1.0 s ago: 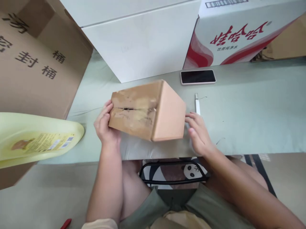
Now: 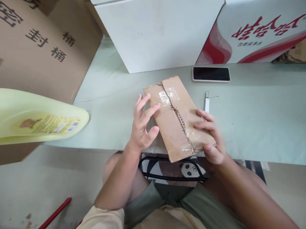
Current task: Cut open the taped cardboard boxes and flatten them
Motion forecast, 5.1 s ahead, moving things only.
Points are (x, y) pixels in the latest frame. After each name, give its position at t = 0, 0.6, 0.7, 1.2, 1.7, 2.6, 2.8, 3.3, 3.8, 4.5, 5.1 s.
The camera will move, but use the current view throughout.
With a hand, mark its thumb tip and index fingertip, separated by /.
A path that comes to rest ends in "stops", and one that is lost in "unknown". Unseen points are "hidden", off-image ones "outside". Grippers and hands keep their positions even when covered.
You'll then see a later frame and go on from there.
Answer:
white utility knife: (207, 102) (207, 102) (207, 102) (207, 102) (207, 102) (207, 102) (207, 102) (207, 102) (207, 102) (206, 106) (216, 100)
left hand: (158, 129)/(162, 105) (162, 129)/(167, 115) (161, 128)/(167, 115) (162, 128)/(167, 113) (163, 138)/(164, 106) (166, 137)/(166, 110) (166, 137)/(167, 111) (167, 135)/(168, 114) stops
right hand: (203, 144)/(193, 126) (202, 148)/(192, 130) (203, 147)/(192, 130) (202, 146)/(191, 129) (205, 149)/(194, 125) (203, 144)/(193, 131) (203, 145)/(193, 132) (203, 145)/(193, 131) (203, 146)/(192, 130) (206, 114)/(207, 110) (219, 112)/(221, 101)

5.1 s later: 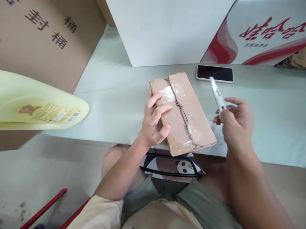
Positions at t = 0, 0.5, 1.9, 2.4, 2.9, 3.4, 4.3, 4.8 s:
small taped cardboard box: (182, 113) (175, 114) (180, 110) (180, 110) (181, 111) (180, 111) (182, 112) (183, 112)
white utility knife: (218, 99) (193, 110) (167, 112) (175, 110) (174, 108) (175, 109) (177, 116) (178, 116)
right hand: (220, 111)/(222, 101) (196, 131)/(186, 121) (166, 145)/(149, 141) (176, 139)/(160, 138) (171, 136)/(159, 136) (176, 139)/(165, 141) (183, 148)/(165, 146) (187, 149)/(168, 146)

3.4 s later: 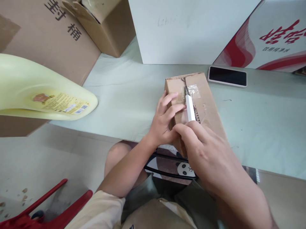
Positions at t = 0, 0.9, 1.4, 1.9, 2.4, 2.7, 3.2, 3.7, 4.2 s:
small taped cardboard box: (194, 111) (196, 113) (197, 113) (196, 114) (197, 116) (198, 116) (199, 115) stops
white utility knife: (190, 108) (193, 116) (195, 116) (203, 121) (299, 91) (241, 98) hidden hidden hidden
left hand: (182, 126)/(185, 107) (183, 127)/(187, 108) (184, 127)/(187, 108) (184, 128)/(187, 108) (185, 127)/(187, 109) (184, 126)/(187, 109) (183, 125)/(187, 109) (183, 126)/(186, 106) (199, 157)/(209, 129)
right hand: (188, 139)/(176, 141) (197, 149)/(177, 146) (201, 151)/(180, 146) (207, 159)/(188, 150) (250, 153)/(246, 149) (225, 115)/(219, 117) (201, 124)/(202, 127) (235, 123)/(224, 101) (202, 148)/(213, 108)

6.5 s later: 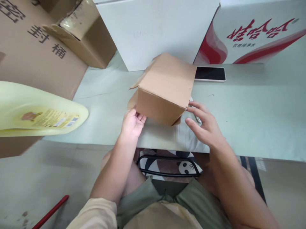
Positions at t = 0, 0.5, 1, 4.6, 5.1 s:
small taped cardboard box: (164, 89) (166, 87) (174, 88) hidden (177, 136)
left hand: (139, 106)/(137, 104) (144, 110)/(140, 106) (149, 108)/(145, 106) unknown
right hand: (184, 119)/(182, 114) (188, 115)/(188, 98) (185, 115)/(187, 110) unknown

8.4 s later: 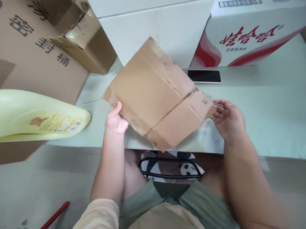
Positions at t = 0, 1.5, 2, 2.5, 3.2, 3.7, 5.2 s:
small taped cardboard box: (158, 95) outside outside (289, 47) (271, 53) stops
small cardboard box with open flaps: (88, 43) (88, 43) (88, 43) (88, 43) (88, 43) (77, 63) (160, 110)
left hand: (122, 99)/(122, 97) (129, 100)/(135, 101) (137, 101)/(140, 103) (136, 101)/(142, 105) (116, 107)/(107, 102) (89, 109)/(85, 105) (121, 107)/(122, 108)
right hand: (220, 100)/(216, 103) outside unknown

